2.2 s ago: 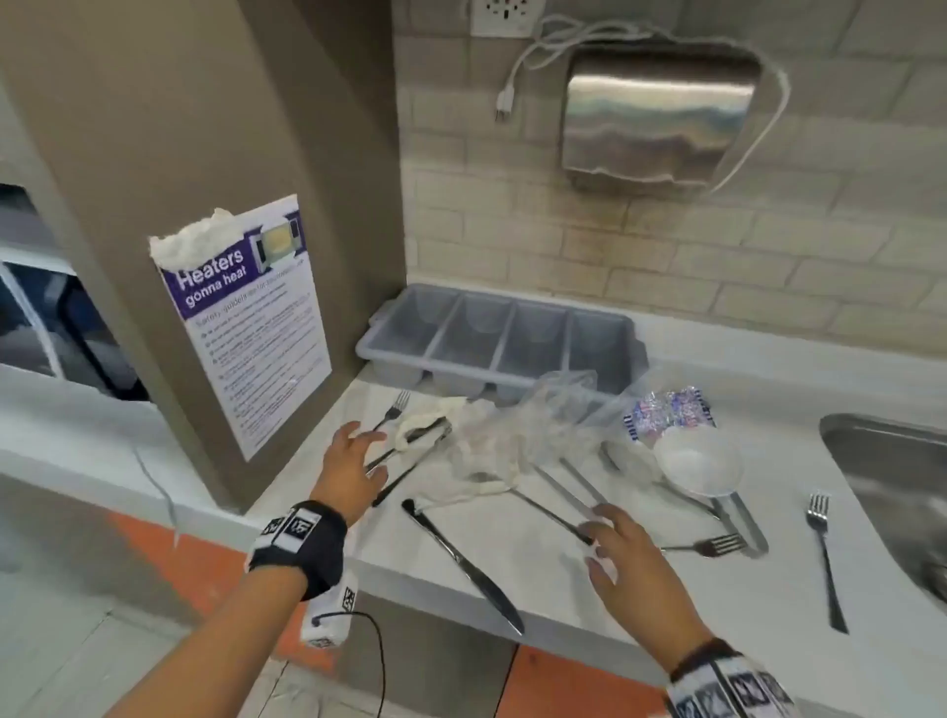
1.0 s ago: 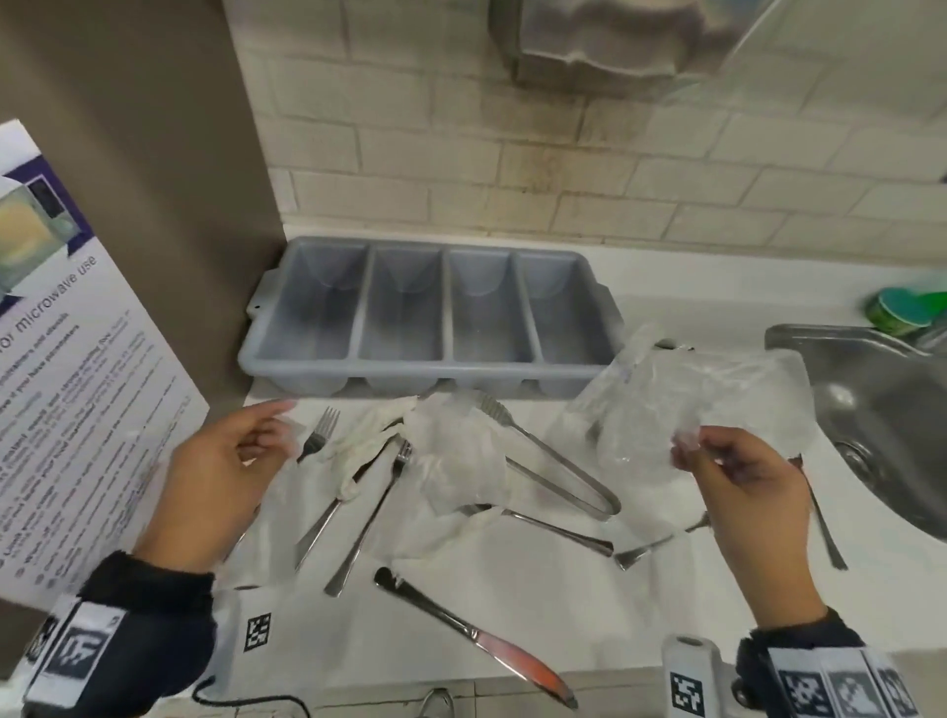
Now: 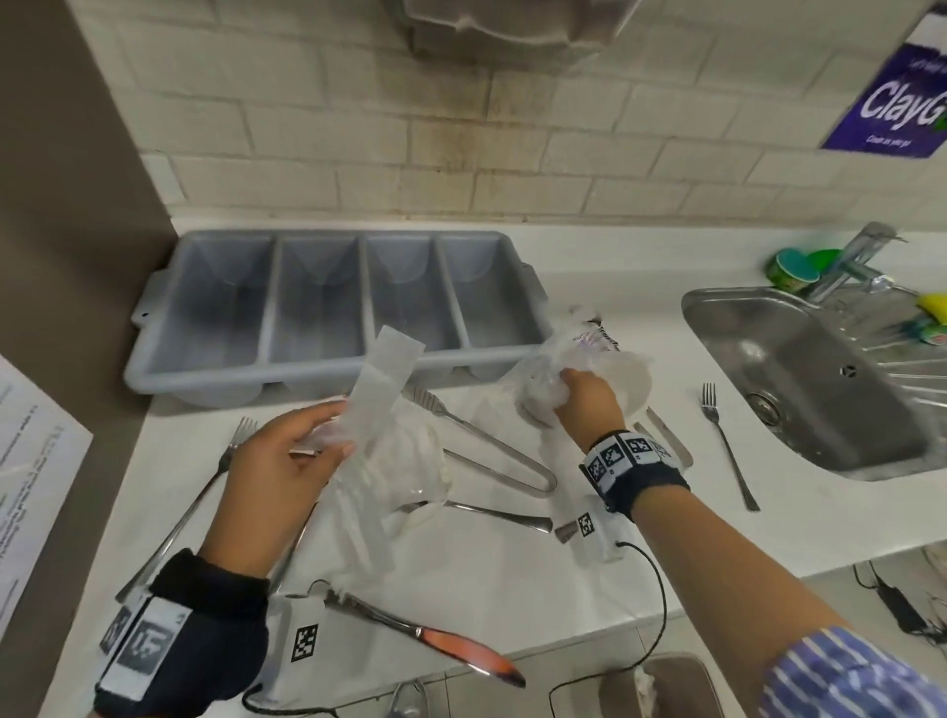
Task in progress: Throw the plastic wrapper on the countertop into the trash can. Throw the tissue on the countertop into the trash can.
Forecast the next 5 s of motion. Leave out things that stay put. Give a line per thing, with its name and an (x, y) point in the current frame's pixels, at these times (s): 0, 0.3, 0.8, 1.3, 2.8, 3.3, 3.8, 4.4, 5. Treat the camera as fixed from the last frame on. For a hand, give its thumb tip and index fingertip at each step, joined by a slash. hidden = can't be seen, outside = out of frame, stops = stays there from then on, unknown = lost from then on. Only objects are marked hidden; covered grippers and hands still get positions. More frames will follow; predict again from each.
crumpled clear plastic bag: (570, 367) (629, 374) outside outside hidden (752, 705) hidden hidden hidden
clear plastic wrapper strip: (363, 422) (395, 409) (682, 452) outside hidden hidden hidden hidden hidden
small white tissue: (575, 456) (575, 456) (575, 456) (575, 456) (575, 456) (575, 456) (575, 456) (575, 456) (528, 407)
left hand: (353, 445)/(358, 402) (380, 424)/(385, 411) (660, 457)/(691, 449) (822, 682)/outside unknown
right hand: (558, 398)/(562, 376) (642, 353)/(636, 361) outside outside unknown

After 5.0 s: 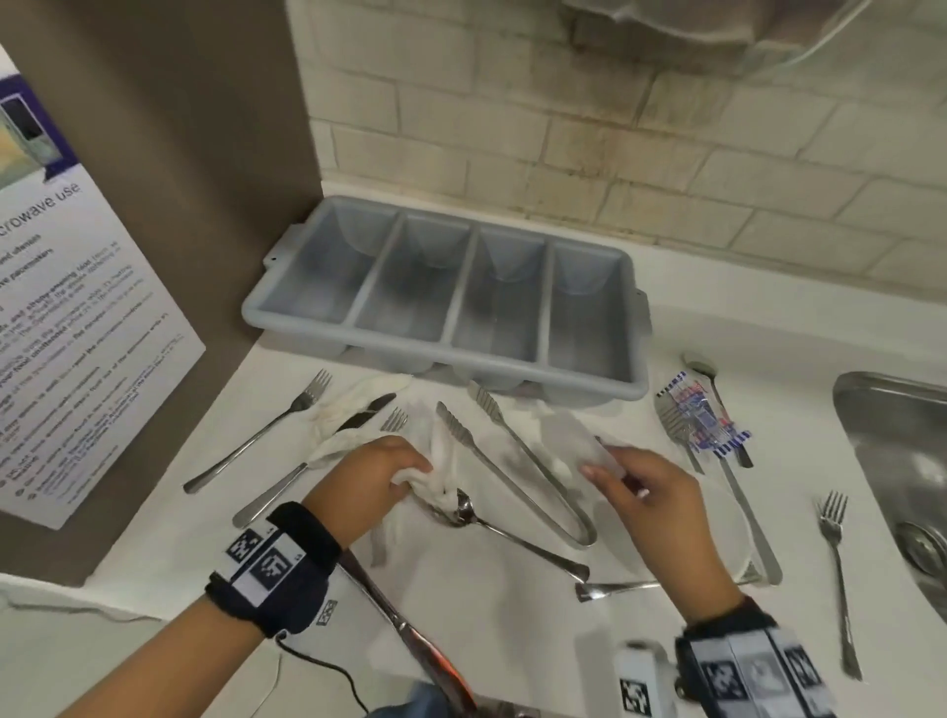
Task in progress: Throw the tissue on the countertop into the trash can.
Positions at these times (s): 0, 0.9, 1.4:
large crumpled white tissue: (422, 462) (353, 394) (341, 369)
small white tissue: (577, 449) (559, 416) (549, 394)
left hand: (412, 484)/(432, 470) (338, 409)/(332, 414) (319, 377)/(298, 382)
right hand: (577, 469)/(584, 476) (550, 432)/(544, 433) (570, 413)/(566, 401)

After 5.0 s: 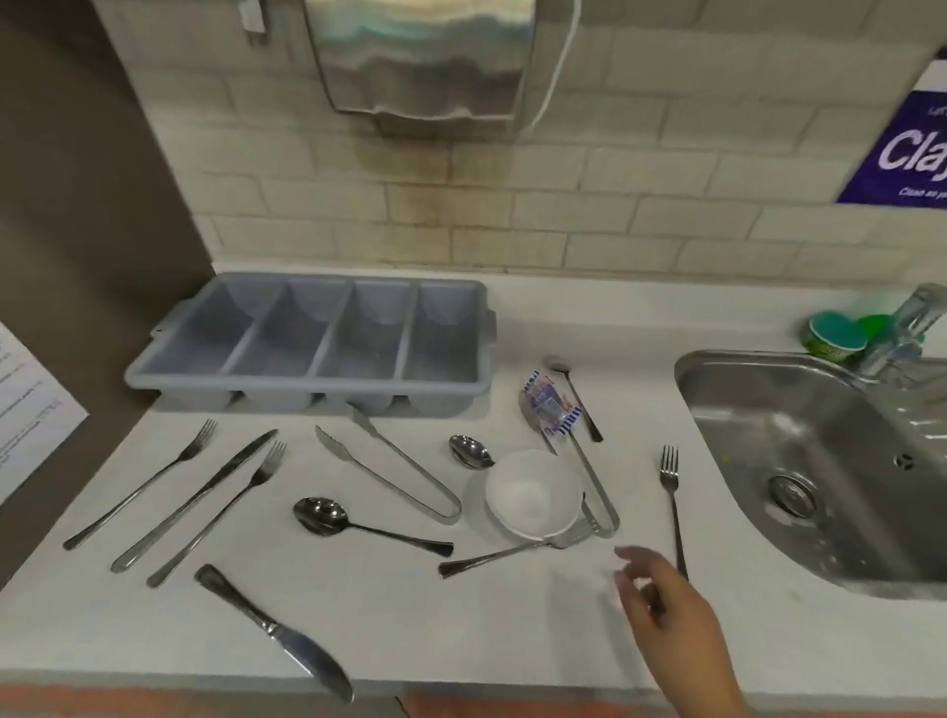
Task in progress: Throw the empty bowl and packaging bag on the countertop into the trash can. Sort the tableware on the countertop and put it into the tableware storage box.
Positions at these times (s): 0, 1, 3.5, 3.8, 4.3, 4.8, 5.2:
wide-bladed table knife: (275, 631) (275, 631) (275, 631) (275, 631) (296, 624) (288, 483) (318, 323)
metal tongs: (394, 466) (394, 466) (394, 466) (394, 466) (378, 457) (417, 304) (437, 326)

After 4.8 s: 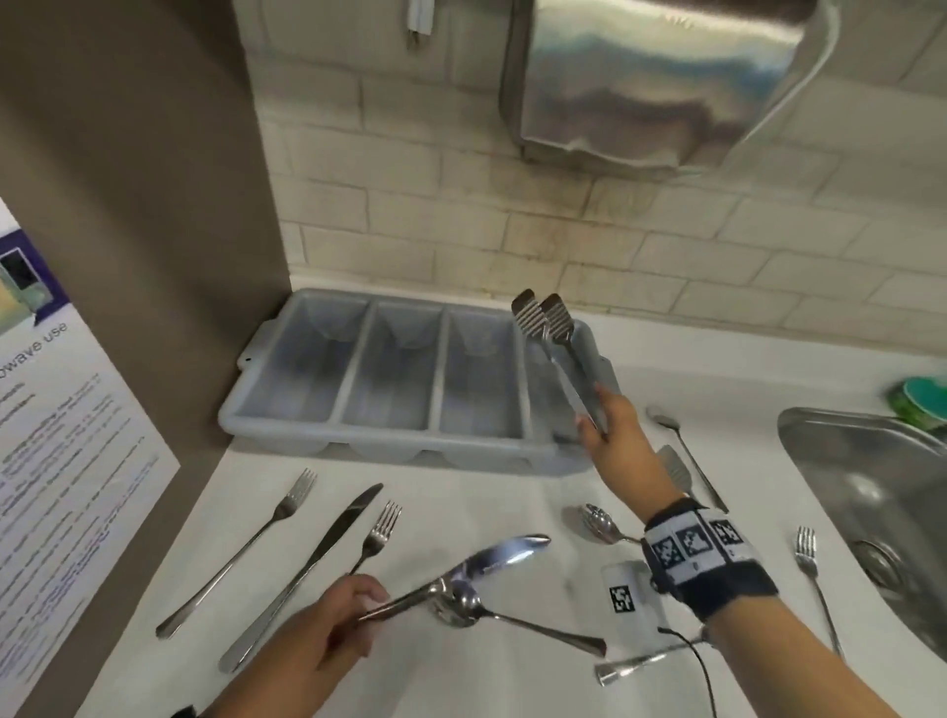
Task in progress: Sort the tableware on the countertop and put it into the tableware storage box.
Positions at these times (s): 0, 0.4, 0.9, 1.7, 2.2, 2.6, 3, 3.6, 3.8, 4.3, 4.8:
wide-bladed table knife: (451, 579) (457, 377) (479, 380) (473, 390) stops
metal fork: (367, 551) (367, 551) (367, 551) (367, 551) (367, 551) (367, 551) (367, 551) (367, 551) (367, 551) (357, 574) (171, 498)
metal fork: (651, 656) (651, 656) (651, 656) (651, 656) (651, 656) (651, 656) (651, 656) (645, 638) (580, 567) (393, 366) (308, 396)
large metal spoon: (515, 622) (515, 622) (515, 622) (522, 622) (420, 589) (290, 434) (389, 377) (407, 367) stops
metal spoon: (610, 529) (610, 529) (610, 529) (558, 489) (393, 365) (399, 369) (407, 363) stops
metal tongs: (564, 360) (555, 376) (546, 389) stops
left hand: (379, 640)/(393, 613) (459, 432)/(454, 395) (475, 421)/(476, 410) (485, 632)/(519, 605) (387, 578)/(408, 573) (302, 433)/(331, 413) (387, 370)/(399, 351) (413, 398)/(421, 389) (400, 454)/(408, 455) (334, 592)/(323, 596) (153, 555)/(163, 526)
right hand: (577, 420)/(586, 387) (531, 465)/(562, 441) (614, 462)/(603, 441) (591, 500)/(592, 505) (393, 384)/(387, 381) (378, 400)/(378, 394) (593, 560)/(555, 534) (675, 687)/(666, 673) (611, 599)/(612, 585) (385, 381)/(372, 374) (297, 404)/(312, 396)

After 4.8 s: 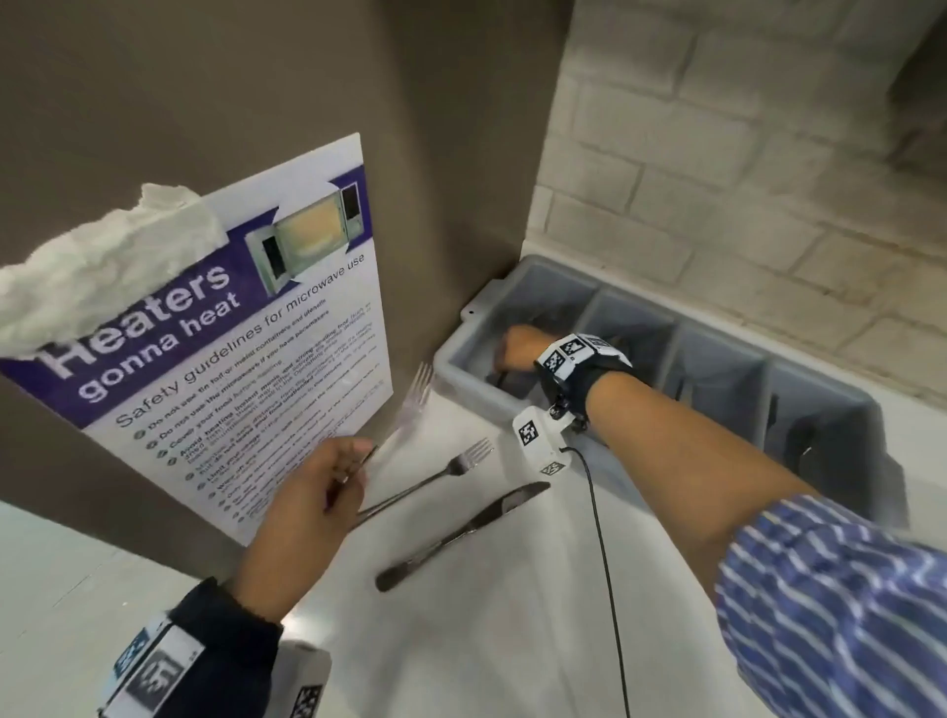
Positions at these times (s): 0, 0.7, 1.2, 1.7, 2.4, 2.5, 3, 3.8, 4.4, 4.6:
slim table knife: (463, 533) (463, 533) (463, 533) hidden hidden hidden (683, 423) stops
metal fork: (388, 432) (541, 342) (532, 353) stops
metal fork: (506, 367) (524, 357) (535, 351) stops
metal fork: outside outside outside outside outside outside outside outside outside (905, 489)
metal tongs: outside outside outside outside outside outside outside outside (808, 480) (793, 480)
left hand: (363, 476)/(379, 460) (526, 363)/(520, 361) unknown
right hand: (496, 372)/(510, 368) (690, 567)/(678, 537) unknown

